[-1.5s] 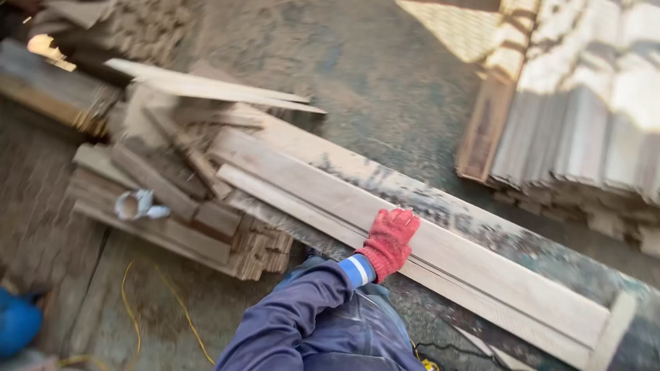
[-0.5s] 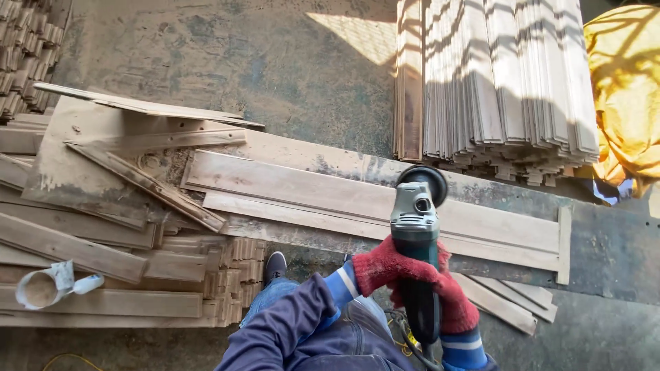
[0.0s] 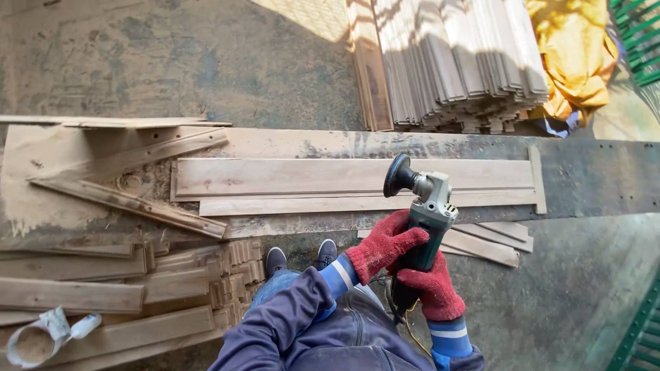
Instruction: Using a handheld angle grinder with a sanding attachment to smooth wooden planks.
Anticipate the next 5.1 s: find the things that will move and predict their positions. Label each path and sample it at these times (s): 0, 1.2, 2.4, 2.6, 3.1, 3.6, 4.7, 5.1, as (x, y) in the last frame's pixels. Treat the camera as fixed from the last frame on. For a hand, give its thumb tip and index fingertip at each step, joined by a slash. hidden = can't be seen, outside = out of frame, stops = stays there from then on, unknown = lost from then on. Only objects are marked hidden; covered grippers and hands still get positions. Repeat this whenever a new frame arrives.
teal and silver angle grinder with sanding disc: (427, 218) (404, 215) (313, 190) (302, 189) (265, 190) (236, 191) (254, 186) (230, 187)
left hand: (422, 237)/(425, 217) (434, 230)/(415, 214) (336, 195)/(327, 191) (325, 194)/(316, 191) (288, 189)/(282, 189) (261, 191)/(256, 190) (275, 189)/(271, 187) (253, 185)/(250, 185)
right hand: (403, 277)/(405, 247) (387, 271)/(402, 246) (302, 244)/(322, 226) (291, 244)/(311, 225) (260, 247)/(281, 224) (228, 247)/(251, 221) (246, 245)/(269, 223) (225, 245)/(246, 219)

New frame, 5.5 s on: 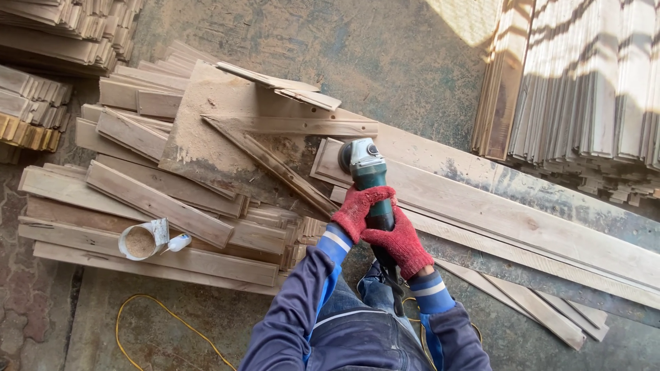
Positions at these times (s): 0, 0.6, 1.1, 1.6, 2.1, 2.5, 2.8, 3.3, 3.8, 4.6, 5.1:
teal and silver angle grinder with sanding disc: (371, 179) (444, 205) (486, 226) (435, 209) (374, 186) (347, 176) (346, 178) (431, 201) (485, 233) (362, 191) (335, 191)
left hand: (394, 190)/(381, 182) (468, 221)/(451, 209) (511, 249)/(491, 232) (457, 228)/(442, 215) (397, 201)/(385, 190) (371, 188)/(359, 180) (368, 191)/(359, 182) (449, 220)/(436, 206) (506, 259)/(486, 238) (383, 206)/(372, 195) (358, 203)/(347, 194)
right hand: (353, 237)/(374, 220) (419, 253)/(438, 245) (448, 265)/(466, 262) (404, 256)/(425, 247) (346, 239)/(370, 224) (324, 231)/(346, 213) (324, 234)/(347, 215) (393, 247)/(415, 239) (445, 272)/(462, 266) (337, 245)/(359, 227) (318, 250)/(339, 227)

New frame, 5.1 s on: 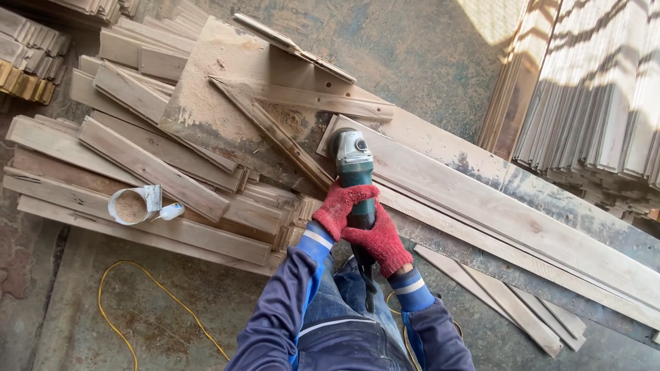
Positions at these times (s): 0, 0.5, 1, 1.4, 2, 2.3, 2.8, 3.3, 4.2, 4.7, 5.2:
teal and silver angle grinder with sanding disc: (356, 176) (471, 225) (460, 225) (399, 203) (482, 239) (443, 216) (362, 167) (367, 162) (362, 156) stops
left hand: (379, 191)/(365, 181) (486, 248)/(472, 231) (479, 248)/(464, 230) (423, 221)/(410, 208) (502, 266)/(483, 245) (462, 238)/(448, 220) (385, 181)/(373, 173) (386, 177)/(374, 168) (381, 168)/(370, 163) stops
right hand: (334, 235)/(355, 214) (433, 267)/(451, 259) (421, 267)/(440, 258) (370, 252)/(391, 235) (435, 275)/(454, 269) (402, 258)/(422, 249) (339, 220)/(359, 203) (343, 215)/(362, 198) stops

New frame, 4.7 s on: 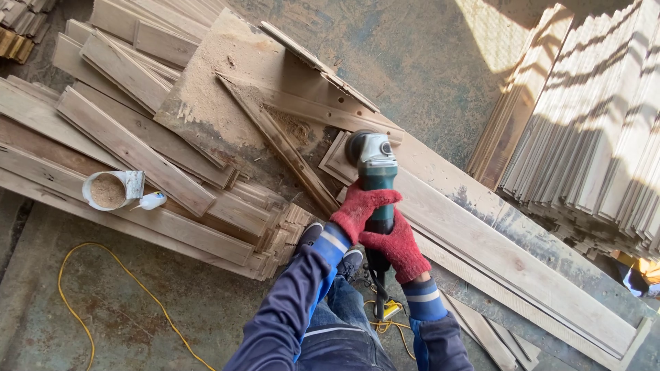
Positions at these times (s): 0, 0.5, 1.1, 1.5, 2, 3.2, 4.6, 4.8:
teal and silver angle grinder with sanding disc: (377, 180) (374, 178) (384, 182) (460, 237) (445, 232) (481, 258) (357, 184) (384, 202)
left hand: (395, 196)/(383, 185) (392, 193)/(380, 182) (404, 197)/(391, 183) (475, 261)/(466, 243) (462, 258)/(451, 237) (494, 283)/(479, 261) (377, 202)/(366, 190) (400, 219)/(389, 204)
right hand: (350, 237)/(369, 219) (350, 236)/(368, 217) (355, 236)/(376, 218) (420, 279)/(431, 269) (398, 273)/(416, 263) (429, 287)/(447, 284) (327, 242)/(350, 220) (344, 254)/(367, 237)

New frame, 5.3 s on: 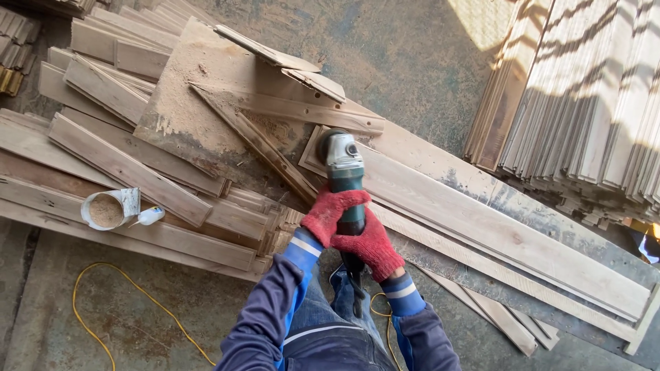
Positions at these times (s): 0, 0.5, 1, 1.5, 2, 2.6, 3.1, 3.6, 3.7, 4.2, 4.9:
teal and silver angle grinder with sanding disc: (345, 181) (443, 219) (364, 190) (370, 197) (464, 244) (364, 198) (345, 194) (458, 248) (461, 251) (399, 226) (348, 181)
left hand: (370, 195)/(357, 184) (461, 240)/(445, 220) (383, 207)/(371, 194) (390, 214)/(380, 200) (475, 270)/(467, 249) (383, 214)/(371, 201) (366, 209)/(355, 196) (469, 273)/(461, 252) (472, 277)/(463, 254) (414, 250)/(409, 232) (369, 195)/(357, 183)
right hand: (324, 242)/(344, 216) (399, 264)/(418, 254) (333, 247)/(354, 226) (341, 255)/(361, 233) (424, 289)/(434, 275) (335, 255)/(355, 234) (319, 254)/(340, 229) (419, 294)/(429, 277) (421, 296)/(431, 281) (373, 281)/(386, 258) (326, 240)/(344, 220)

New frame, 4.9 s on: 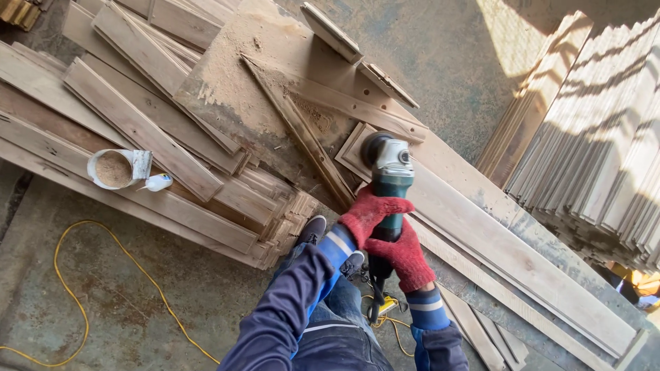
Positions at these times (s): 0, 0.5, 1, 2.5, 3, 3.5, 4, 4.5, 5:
teal and silver angle grinder with sanding disc: (390, 188) (387, 178) (386, 181) (400, 188) (398, 184) (404, 190) (425, 204) (382, 181) (373, 174)
left hand: (411, 205)/(396, 190) (407, 196)/(394, 183) (407, 201)/(393, 186) (419, 206)/(402, 192) (416, 200)/(402, 186) (423, 209)/(408, 194) (443, 225)/(430, 208) (400, 200)/(388, 188) (396, 192)/(381, 179)
right hand: (359, 243)/(377, 225) (359, 239)/(376, 219) (360, 239)/(378, 220) (365, 243)/(383, 226) (364, 238)/(383, 223) (371, 246)/(388, 228) (388, 256)/(403, 239) (353, 239)/(371, 221) (349, 233)/(365, 214)

